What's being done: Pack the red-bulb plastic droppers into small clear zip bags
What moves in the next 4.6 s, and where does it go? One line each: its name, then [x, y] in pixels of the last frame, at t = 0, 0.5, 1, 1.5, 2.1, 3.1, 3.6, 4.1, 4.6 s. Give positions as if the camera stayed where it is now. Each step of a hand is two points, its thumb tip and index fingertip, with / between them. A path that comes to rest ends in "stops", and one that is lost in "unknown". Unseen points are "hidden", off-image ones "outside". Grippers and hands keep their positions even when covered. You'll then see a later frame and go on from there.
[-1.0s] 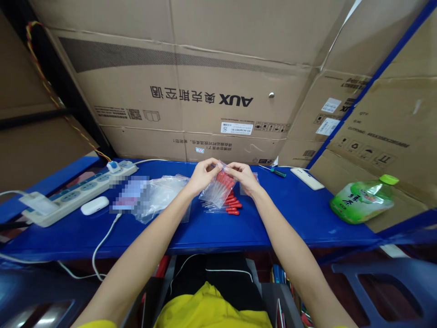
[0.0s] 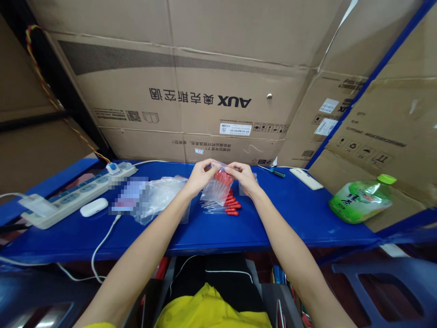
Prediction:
clear zip bag of droppers: [216, 187] [216, 187] [215, 185] [218, 182] [219, 183] [221, 182] [242, 178] [253, 184] [258, 186]
clear zip bag: hidden hidden hidden hidden hidden hidden hidden [174, 192] [192, 185]
left hand: [223, 166]/[221, 169] [224, 167]/[223, 170] [222, 166]/[221, 169] [221, 164]/[222, 166] [219, 161]/[220, 166] [216, 159]/[215, 167] [200, 162]/[197, 165] [180, 179]/[172, 179] [202, 167]/[200, 168]
right hand: [224, 169]/[226, 171] [224, 170]/[228, 174] [225, 168]/[230, 173] [228, 165]/[232, 170] [226, 165]/[229, 172] [232, 161]/[231, 170] [249, 157]/[246, 168] [261, 166]/[264, 165] [242, 163]/[239, 161]

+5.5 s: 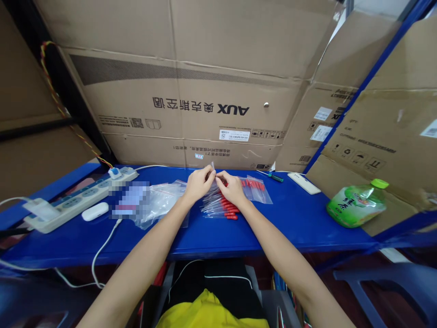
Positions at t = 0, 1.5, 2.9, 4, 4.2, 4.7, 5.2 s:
clear zip bag: [207, 180] [210, 175] [210, 170] [204, 175] [198, 172] [194, 173] [183, 171]
red-bulb plastic dropper: hidden hidden hidden hidden hidden [215, 189] [216, 176]
left hand: [216, 172]/[214, 178] [214, 180]/[212, 184] [214, 164]/[217, 160] [204, 164]/[208, 163] [197, 161]/[199, 161] [191, 163]/[193, 164] [174, 160]/[178, 161]
right hand: [216, 179]/[213, 179] [224, 178]/[225, 181] [217, 175]/[223, 163] [211, 183]/[213, 166] [220, 178]/[221, 165] [223, 187]/[223, 187] [227, 175]/[228, 176]

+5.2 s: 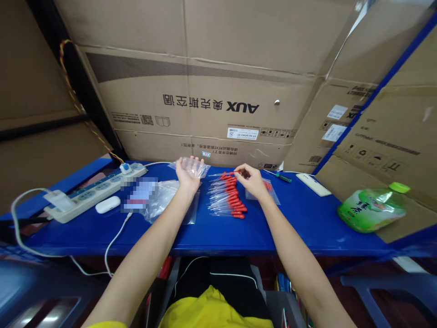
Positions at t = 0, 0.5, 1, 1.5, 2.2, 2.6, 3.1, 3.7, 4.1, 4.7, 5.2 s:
clear zip bag: [191, 168] [203, 170] [209, 170] [207, 170] [206, 170] [201, 170] [199, 169] [200, 168] [201, 169] [208, 171] [206, 170]
red-bulb plastic dropper: [224, 174] [213, 177] [211, 172] [210, 173] [207, 172] [201, 172] [198, 171] hidden hidden hidden hidden
red-bulb plastic dropper: hidden hidden hidden hidden hidden [223, 193] [223, 191] [220, 174] [218, 172] [211, 174] [206, 172]
left hand: [182, 157]/[187, 158] [198, 160]/[201, 161] [214, 162]/[213, 162] [212, 163]/[211, 160] [208, 162]/[207, 162] [202, 161]/[202, 162] [198, 159]/[199, 159] [197, 160]/[199, 158] [198, 160]/[200, 157] [207, 162]/[209, 162] [204, 161]/[207, 161]
right hand: [235, 173]/[235, 174] [220, 184]/[218, 180] [223, 180]/[219, 178] [221, 179]/[228, 178] [227, 175]/[227, 173] [232, 193]/[233, 193] [232, 192]/[233, 192] [227, 176]/[229, 176] [229, 175]/[228, 173] [223, 180]/[219, 179] [228, 182]/[220, 179]

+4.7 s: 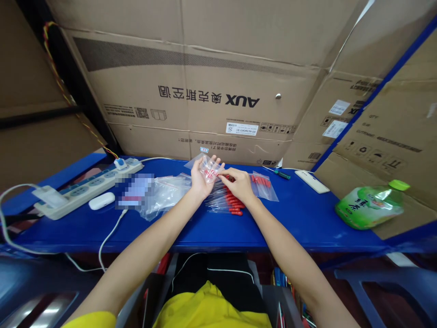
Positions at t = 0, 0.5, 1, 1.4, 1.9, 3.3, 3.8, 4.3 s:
clear zip bag: [205, 168] [203, 167] [198, 166] [196, 165] [196, 165] [208, 168] [206, 169] [197, 168]
red-bulb plastic dropper: hidden hidden [219, 193] [220, 194] [220, 177] [211, 171] [207, 169] hidden
left hand: [204, 158]/[207, 158] [202, 157]/[204, 157] [196, 157]/[198, 156] [194, 157]/[196, 157] [193, 156]/[194, 158] [210, 161]/[213, 158] [205, 160]/[207, 160] [195, 160]/[196, 160]
right hand: [220, 177]/[217, 176] [226, 178]/[218, 176] [228, 195]/[230, 193] [229, 196]/[231, 196] [231, 178]/[233, 178] [223, 176]/[228, 174] [225, 175]/[230, 173] [230, 200]/[232, 198]

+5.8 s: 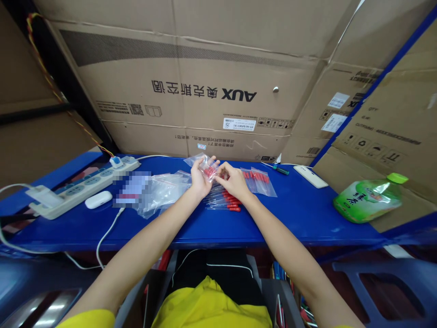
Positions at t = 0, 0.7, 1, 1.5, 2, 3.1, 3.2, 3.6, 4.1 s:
clear zip bag: [203, 166] [197, 164] [193, 163] [191, 162] [196, 163] [205, 162] [205, 162] [215, 171] [237, 164]
red-bulb plastic dropper: [206, 170] [198, 166] hidden hidden hidden hidden hidden hidden hidden
red-bulb plastic dropper: hidden hidden [221, 199] [219, 169] [210, 164] [208, 164] hidden hidden hidden
left hand: [204, 158]/[206, 156] [196, 156]/[199, 155] [191, 155]/[192, 154] [188, 154]/[190, 155] [194, 155]/[198, 154] [209, 158]/[219, 154] [209, 158]/[217, 156] [214, 165]/[212, 161] [230, 167]/[226, 154]
right hand: [215, 177]/[219, 175] [223, 178]/[230, 177] [231, 200]/[231, 196] [228, 175]/[229, 175] [223, 173]/[226, 172] [221, 168]/[225, 171] [223, 167]/[226, 170] [226, 163]/[230, 165] [246, 152]/[248, 155]

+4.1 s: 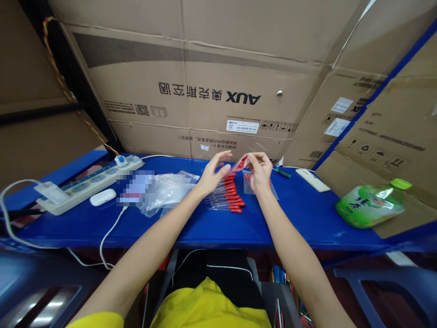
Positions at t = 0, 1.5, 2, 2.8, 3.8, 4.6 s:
clear zip bag: [240, 166] [226, 175] [233, 179] [226, 177] [222, 182] [219, 185]
left hand: [233, 168]/[229, 155] [225, 157]/[223, 158] [230, 162]/[230, 159] [230, 162]/[229, 163] [230, 164]/[229, 165] [231, 166]/[229, 170]
right hand: [249, 154]/[251, 157] [232, 163]/[234, 166] [232, 164]/[234, 162] [234, 164]/[236, 161] [230, 168]/[233, 171] [228, 170]/[231, 173]

